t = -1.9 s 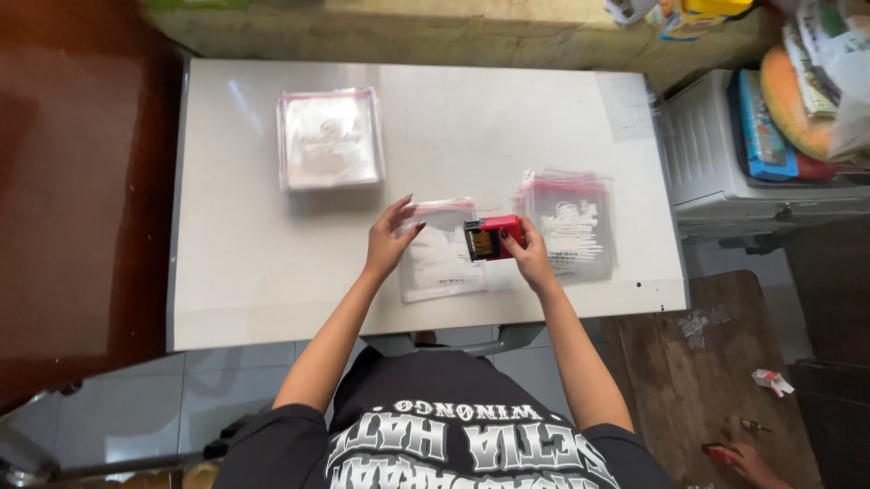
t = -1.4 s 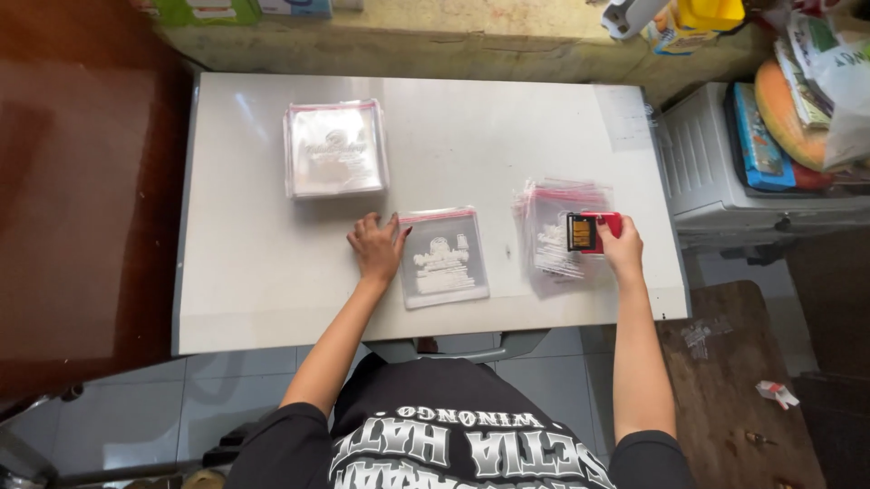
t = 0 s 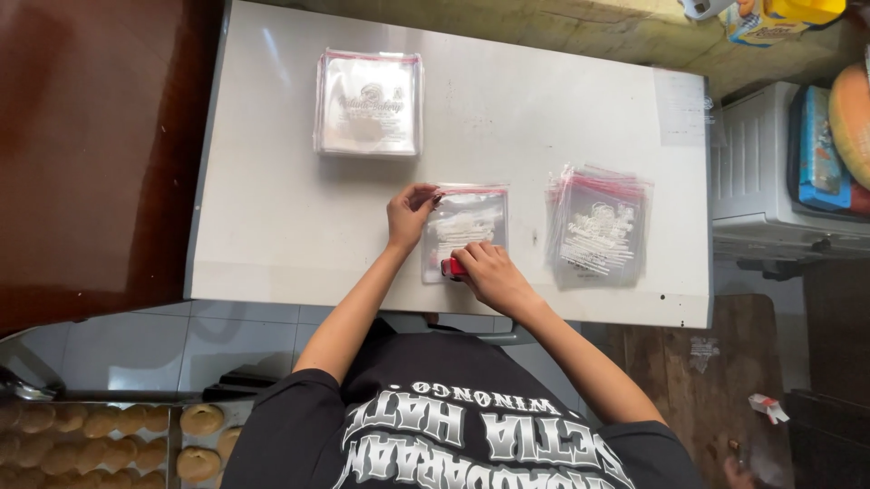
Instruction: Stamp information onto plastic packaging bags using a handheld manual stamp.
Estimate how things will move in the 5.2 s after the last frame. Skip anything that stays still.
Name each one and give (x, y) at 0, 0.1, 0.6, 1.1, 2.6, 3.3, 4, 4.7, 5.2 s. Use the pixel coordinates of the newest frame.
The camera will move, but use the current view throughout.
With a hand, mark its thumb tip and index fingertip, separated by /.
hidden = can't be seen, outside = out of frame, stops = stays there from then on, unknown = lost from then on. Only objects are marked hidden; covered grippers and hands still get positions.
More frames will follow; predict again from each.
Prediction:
red and black hand stamp: (457, 268) (456, 268) (504, 239) (610, 223) (505, 255) (457, 268) (509, 236) (619, 230) (601, 223)
clear printed plastic bag: (465, 234) (466, 233) (465, 236) (588, 225) (602, 234) (602, 234) (602, 234) hidden hidden
clear printed plastic bag: hidden hidden hidden (464, 236) (466, 240) (464, 235) (466, 236) (600, 231) (603, 231)
left hand: (440, 199)/(436, 188) (442, 200)/(438, 189) (442, 200)/(438, 190) (420, 202)/(417, 194) (446, 213)/(449, 200) (428, 195)/(433, 193) (434, 191)/(438, 188) (434, 202)/(428, 185) (445, 207)/(446, 195)
right hand: (461, 277)/(458, 257) (459, 273)/(460, 259) (514, 236)/(517, 222) (615, 212)/(616, 200) (514, 268)/(515, 243) (463, 276)/(455, 255) (518, 231)/(516, 219) (625, 212)/(633, 212) (604, 223)/(623, 213)

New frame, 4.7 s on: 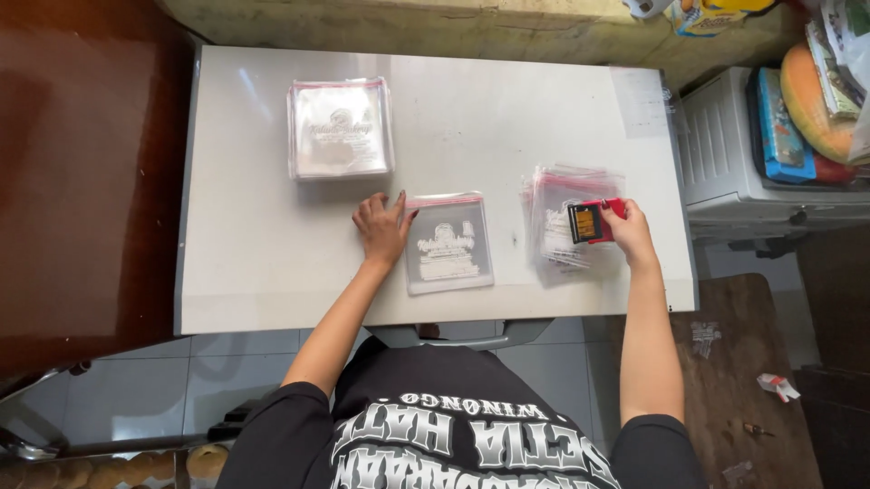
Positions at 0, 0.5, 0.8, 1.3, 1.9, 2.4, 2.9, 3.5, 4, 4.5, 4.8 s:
red and black hand stamp: (595, 221) (575, 216) (495, 243) (435, 278) (436, 283) (486, 252) (589, 220) (587, 215) (607, 247) (616, 253) (608, 249)
clear printed plastic bag: (449, 243) (448, 241) (448, 242) (445, 243) (446, 244) (449, 243) (570, 220) (569, 221) (517, 236) stops
left hand: (413, 212)/(406, 197) (423, 216)/(422, 204) (419, 217)/(420, 200) (419, 218)/(422, 205) (417, 219)/(422, 206) (420, 218)/(419, 206) (402, 212)/(400, 203) (411, 214)/(402, 200) (447, 281)/(455, 279) (442, 301)/(451, 294) (440, 299)/(450, 296)
right hand: (599, 203)/(607, 203) (578, 215)/(595, 204) (502, 253)/(500, 229) (442, 287)/(436, 267) (445, 285)/(442, 275) (487, 249)/(487, 233) (592, 209)/(595, 205) (591, 194)/(589, 192) (642, 242)/(617, 210) (656, 242)/(619, 212) (645, 233)/(614, 215)

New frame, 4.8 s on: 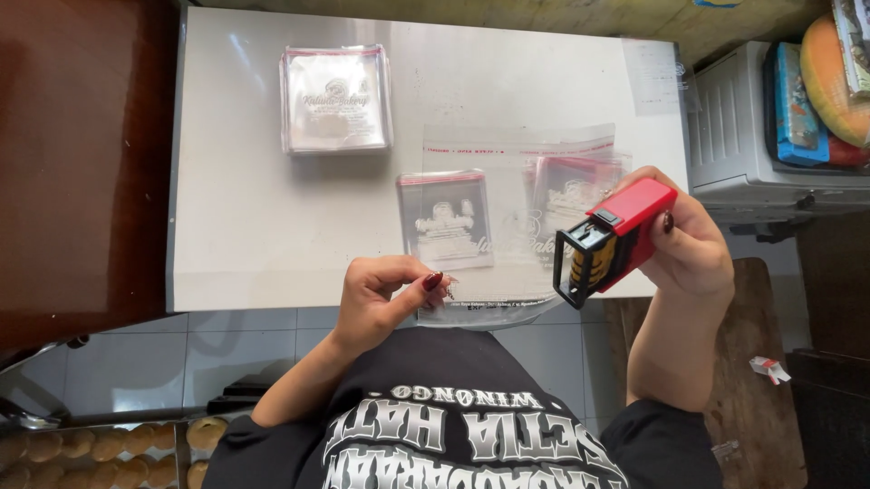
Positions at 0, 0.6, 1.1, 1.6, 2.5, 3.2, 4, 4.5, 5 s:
red and black hand stamp: (613, 240) (596, 198) (608, 201) (582, 200) (434, 263) (428, 261) (551, 250) (480, 233) (586, 207)
clear printed plastic bag: (514, 227) (571, 198) (580, 200) (576, 206) (576, 206) (576, 206) (576, 206) (576, 206) hidden
clear printed plastic bag: (444, 220) (444, 220) (444, 220) (446, 221) (441, 224) (440, 225) (443, 223) (443, 222) (567, 197)
left hand: (434, 289)/(444, 286) (407, 212)/(407, 199) (412, 188)/(405, 174) (421, 189)/(423, 179) (410, 186)/(406, 180) stops
right hand: (654, 225)/(621, 204) (598, 180)/(600, 176) (612, 187)/(620, 186) (584, 196)/(590, 186) (442, 272)/(433, 251) (437, 272)/(429, 252) (580, 233)/(545, 225) (488, 220)/(480, 206) (596, 189)/(593, 181)

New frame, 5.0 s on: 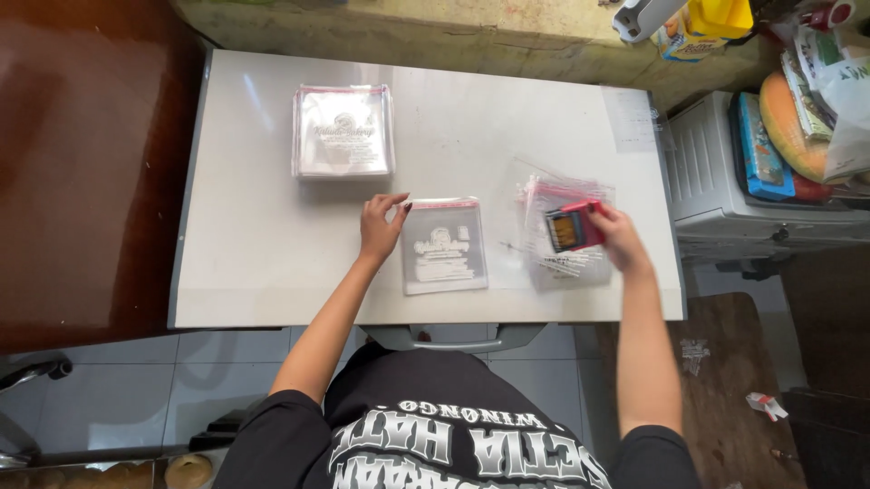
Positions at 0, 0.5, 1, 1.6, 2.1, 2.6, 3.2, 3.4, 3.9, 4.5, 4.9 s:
red and black hand stamp: (575, 227) (594, 229) (539, 220) (458, 252) (424, 274) (457, 246) (509, 228) (577, 220) (589, 230) (528, 225) (476, 237)
clear printed plastic bag: (443, 246) (443, 246) (441, 242) (440, 240) (440, 241) (438, 244) (449, 240) (554, 226) (569, 231) stops
left hand: (408, 206)/(408, 197) (409, 214)/(405, 207) (416, 212)/(411, 193) (407, 206)/(402, 193) (412, 207)/(406, 194) (415, 212)/(412, 198) (420, 210)/(408, 178) (400, 209)/(398, 200) (409, 214)/(404, 203) (411, 210)/(409, 196) (408, 205)/(416, 203)
right hand: (584, 210)/(580, 203) (595, 215)/(600, 213) (548, 217)/(544, 197) (467, 260)/(461, 238) (431, 283)/(422, 261) (468, 258)/(466, 236) (513, 225)/(512, 205) (583, 200)/(583, 195) (588, 218)/(599, 216) (532, 225)/(537, 211) (489, 245)/(483, 221)

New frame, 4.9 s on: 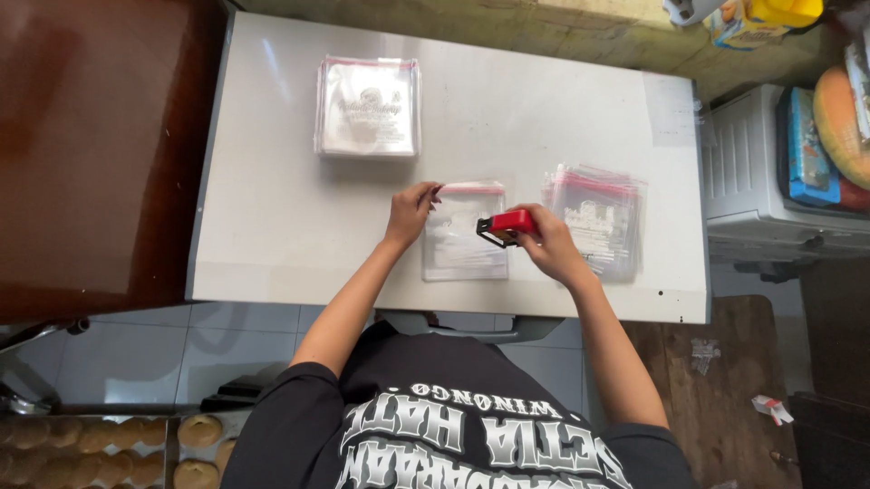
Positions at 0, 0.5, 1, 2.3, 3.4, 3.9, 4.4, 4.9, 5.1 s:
red and black hand stamp: (504, 227) (461, 253) (457, 257) hidden (550, 248) (527, 298) (540, 300) (653, 266) (640, 269)
clear printed plastic bag: (465, 231) (463, 224) (463, 225) (464, 224) (466, 221) (477, 222) (477, 213) (600, 215) (598, 218)
left hand: (435, 189)/(443, 187) (433, 188)/(441, 185) (433, 187)/(441, 184) (436, 201)/(442, 184) (440, 197)/(445, 180) (444, 190)/(449, 171) (443, 179)/(446, 157) (420, 193)/(424, 180) (430, 200)/(431, 184)
right hand: (517, 237)/(513, 211) (471, 264)/(461, 242) (466, 268)/(458, 247) (437, 231)/(439, 213) (632, 206)/(587, 228) (499, 237)/(498, 246) (515, 229)/(509, 242) (626, 227)/(623, 235) (610, 234)/(636, 237)

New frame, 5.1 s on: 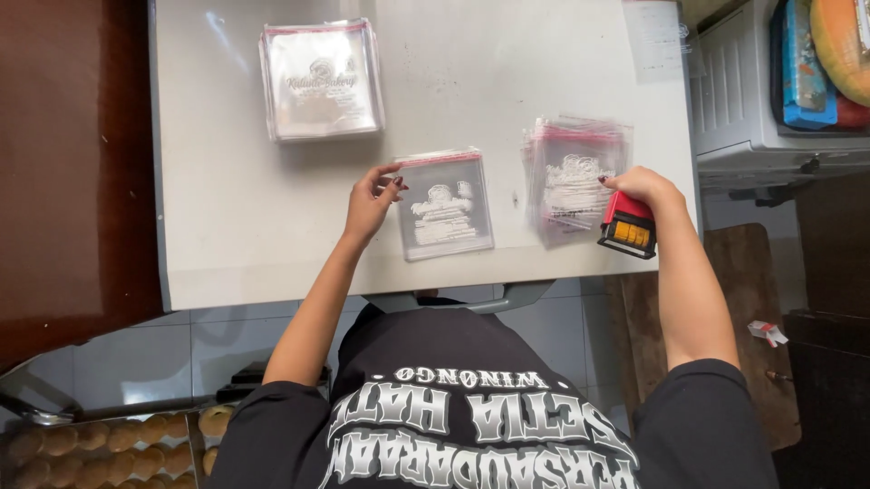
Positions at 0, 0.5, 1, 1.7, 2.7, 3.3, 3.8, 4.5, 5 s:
red and black hand stamp: (629, 225) (553, 239) (469, 219) (493, 223) (488, 229) (497, 224) (450, 224) (447, 226) (446, 231)
left hand: (401, 182)/(400, 165) (501, 230)/(496, 198) (462, 235)/(457, 200) (410, 192)/(405, 172) (424, 195)/(413, 200) (399, 183)/(399, 181) (415, 191)/(408, 185) (416, 191)/(407, 179) (422, 190)/(415, 192)
right hand: (595, 193)/(623, 192) (528, 165)/(555, 144) (475, 221)/(474, 197) (500, 215)/(499, 206) (497, 223)/(497, 212) (509, 217)/(507, 205) (458, 234)/(456, 210) (456, 236)/(453, 212) (457, 241)/(451, 216)

